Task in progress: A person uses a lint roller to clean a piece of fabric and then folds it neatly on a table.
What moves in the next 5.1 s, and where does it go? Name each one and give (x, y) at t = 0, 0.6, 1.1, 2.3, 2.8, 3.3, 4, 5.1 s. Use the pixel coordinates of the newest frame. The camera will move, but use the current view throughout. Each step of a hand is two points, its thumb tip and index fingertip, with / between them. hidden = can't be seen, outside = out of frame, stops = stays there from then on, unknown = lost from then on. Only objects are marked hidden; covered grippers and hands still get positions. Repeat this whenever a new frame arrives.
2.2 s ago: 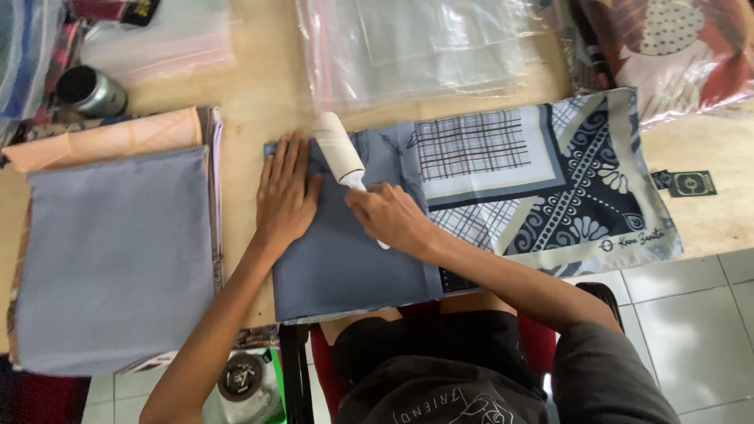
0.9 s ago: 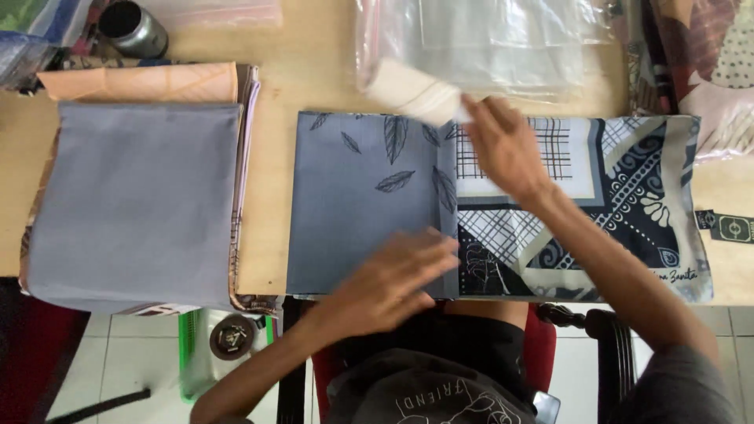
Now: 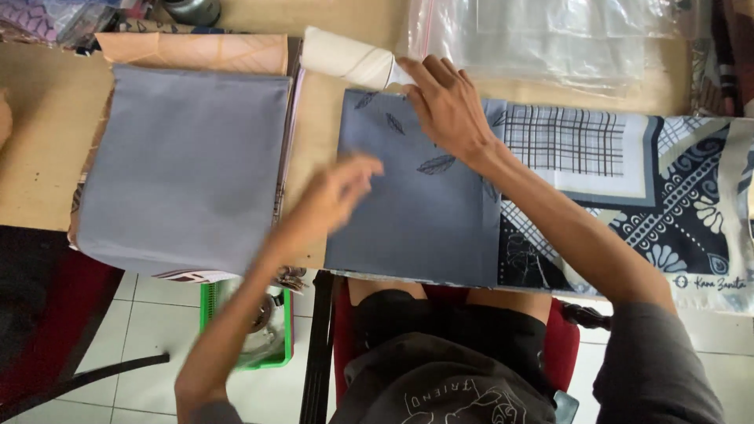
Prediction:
white lint roller: (357, 62) (364, 224) (399, 242) (509, 181) (491, 118) (464, 115) (451, 111) (504, 116)
left hand: (369, 181)/(381, 170) (361, 102)/(369, 101) (331, 164)/(357, 143) (505, 306)/(546, 279) (509, 308)/(550, 283) (421, 131)/(414, 93) stops
right hand: (408, 83)/(402, 65) (412, 224)/(399, 208) (415, 307)/(405, 300) (544, 211)/(538, 188) (527, 125)/(521, 110) (477, 175)/(464, 176) (451, 169)/(439, 172) (494, 162)/(485, 164)

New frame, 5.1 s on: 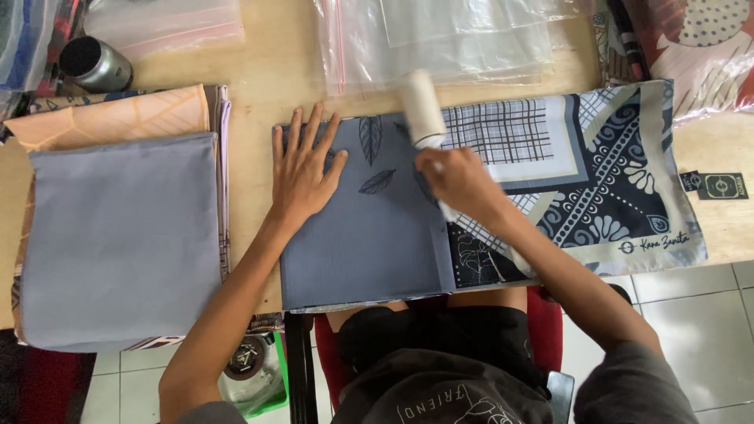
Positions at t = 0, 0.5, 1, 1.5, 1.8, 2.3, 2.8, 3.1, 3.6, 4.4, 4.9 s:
white lint roller: (425, 122) (443, 156) (419, 111) (433, 198) (449, 263) (495, 222) (454, 268) (557, 253) (474, 265) (640, 212) (476, 133)
left hand: (344, 153)/(338, 115) (460, 297)/(478, 240) (469, 318)/(485, 262) (427, 184)/(448, 153) (426, 180)/(439, 149) (430, 207)/(447, 172) (431, 243)/(434, 198) (429, 242)/(432, 196) (434, 243)/(433, 195) (431, 231)/(424, 182) (430, 162)/(417, 109)
right hand: (426, 168)/(419, 172) (486, 171)/(476, 153) (458, 116)/(452, 102) (471, 194)/(461, 183) (494, 258)/(481, 248) (540, 246)/(534, 234) (474, 327)/(457, 332) (570, 312)/(542, 317) (494, 332)/(473, 331) (626, 282)/(603, 264) (496, 186)/(473, 179)

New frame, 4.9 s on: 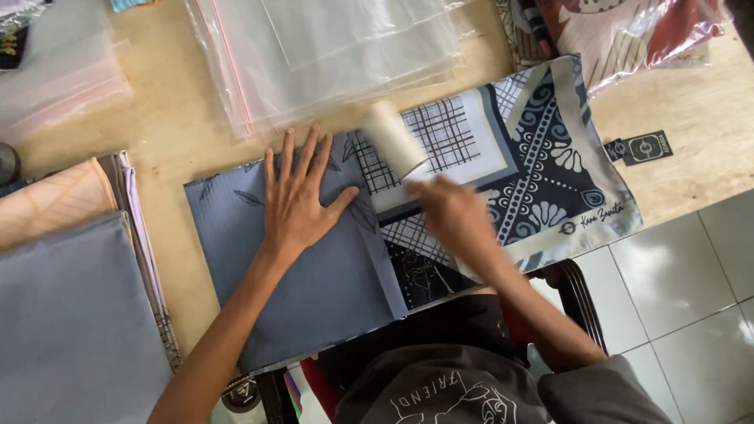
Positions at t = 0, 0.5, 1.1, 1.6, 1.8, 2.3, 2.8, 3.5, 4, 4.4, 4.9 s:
white lint roller: (398, 146) (445, 149) (545, 149) (415, 212) (510, 175) (385, 231) (497, 208) (534, 234) (546, 223) (606, 216) (556, 213)
right hand: (430, 196)/(407, 194) (479, 218)/(465, 220) (539, 203)/(523, 200) (441, 265)/(426, 263) (514, 229)/(499, 223) (409, 288)/(394, 281) (495, 269)/(483, 264) (528, 298)/(508, 292) (558, 285)/(535, 264) (603, 285)/(576, 283) (561, 270)/(546, 261)

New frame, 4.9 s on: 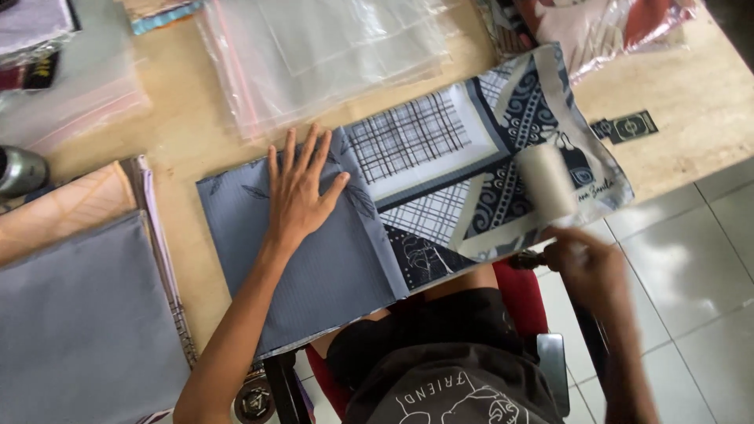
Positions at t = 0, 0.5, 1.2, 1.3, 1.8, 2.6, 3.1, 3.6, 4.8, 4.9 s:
white lint roller: (549, 191) (457, 234) (540, 148) (426, 155) (442, 110) (321, 142) (318, 123) (372, 214) (351, 171) (346, 161)
left hand: (346, 175)/(328, 132) (349, 174)/(331, 130) (347, 173)/(329, 132) (348, 173)/(330, 131) (348, 174)/(331, 130) (429, 304)/(436, 251) (425, 316)/(433, 260) (347, 185)/(350, 150) (438, 315)/(442, 264) (439, 316)/(441, 264)
right hand: (558, 245)/(543, 238) (487, 292)/(460, 283) (539, 212)/(514, 202) (449, 214)/(422, 210) (458, 153)/(458, 147) (359, 134)/(344, 125) (359, 122)/(345, 110) (420, 174)/(411, 159) (387, 164)/(376, 157) (382, 155)/(372, 149)

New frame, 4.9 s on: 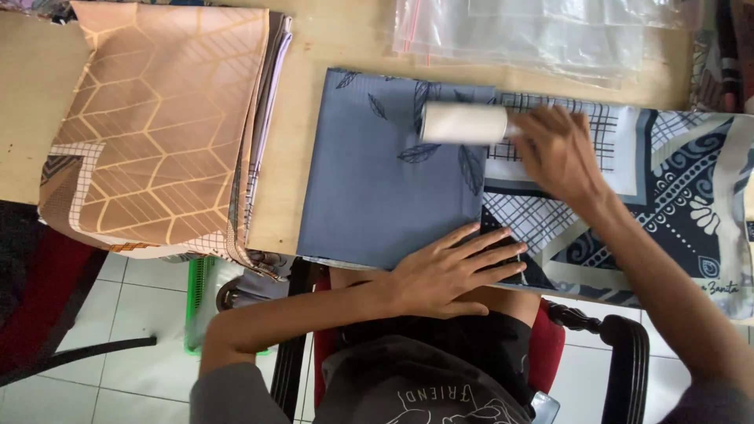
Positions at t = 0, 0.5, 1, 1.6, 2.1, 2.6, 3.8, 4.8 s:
white lint roller: (474, 124) (356, 138) (343, 67) (354, 119) (356, 70) (354, 162) (486, 106) (308, 124)
left hand: (490, 315)/(523, 269) (388, 236)/(401, 199) (402, 289)/(407, 238) (389, 256)/(388, 209) (340, 291)/(349, 255) (345, 118)/(367, 113) (460, 306)/(489, 259) (320, 228)/(304, 218)
right hand: (514, 136)/(507, 125) (405, 142)/(399, 130) (385, 81)/(381, 59) (398, 122)/(391, 111) (397, 86)/(395, 73) (397, 162)/(390, 151) (530, 118)/(521, 109) (355, 96)/(322, 87)

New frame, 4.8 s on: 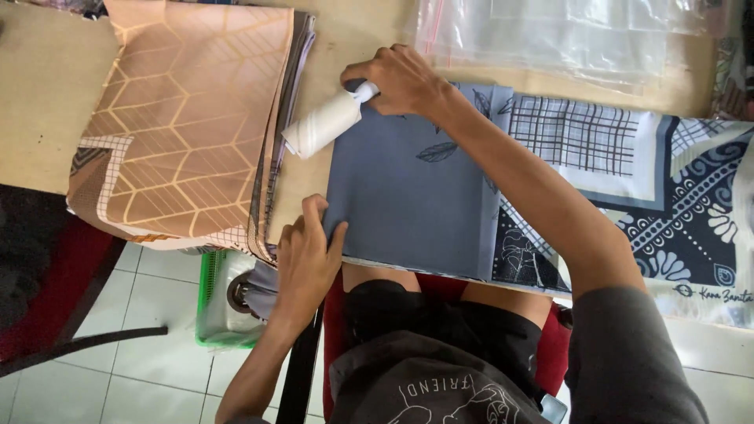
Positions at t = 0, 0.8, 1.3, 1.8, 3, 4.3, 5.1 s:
white lint roller: (330, 120) (244, 56) hidden hidden (588, 82) (490, 74) (583, 44)
blue-grey patterned scarf: (536, 194) (476, 192) (524, 192) (583, 194) (572, 207) stops
left hand: (342, 223)/(327, 212) (270, 219)/(282, 214) (381, 211)/(395, 212) (594, 265)/(618, 263) (581, 314)/(626, 274) (545, 310)/(581, 263) (593, 285)/(652, 231)
right hand: (377, 94)/(345, 84) (311, 45)/(293, 38) unknown

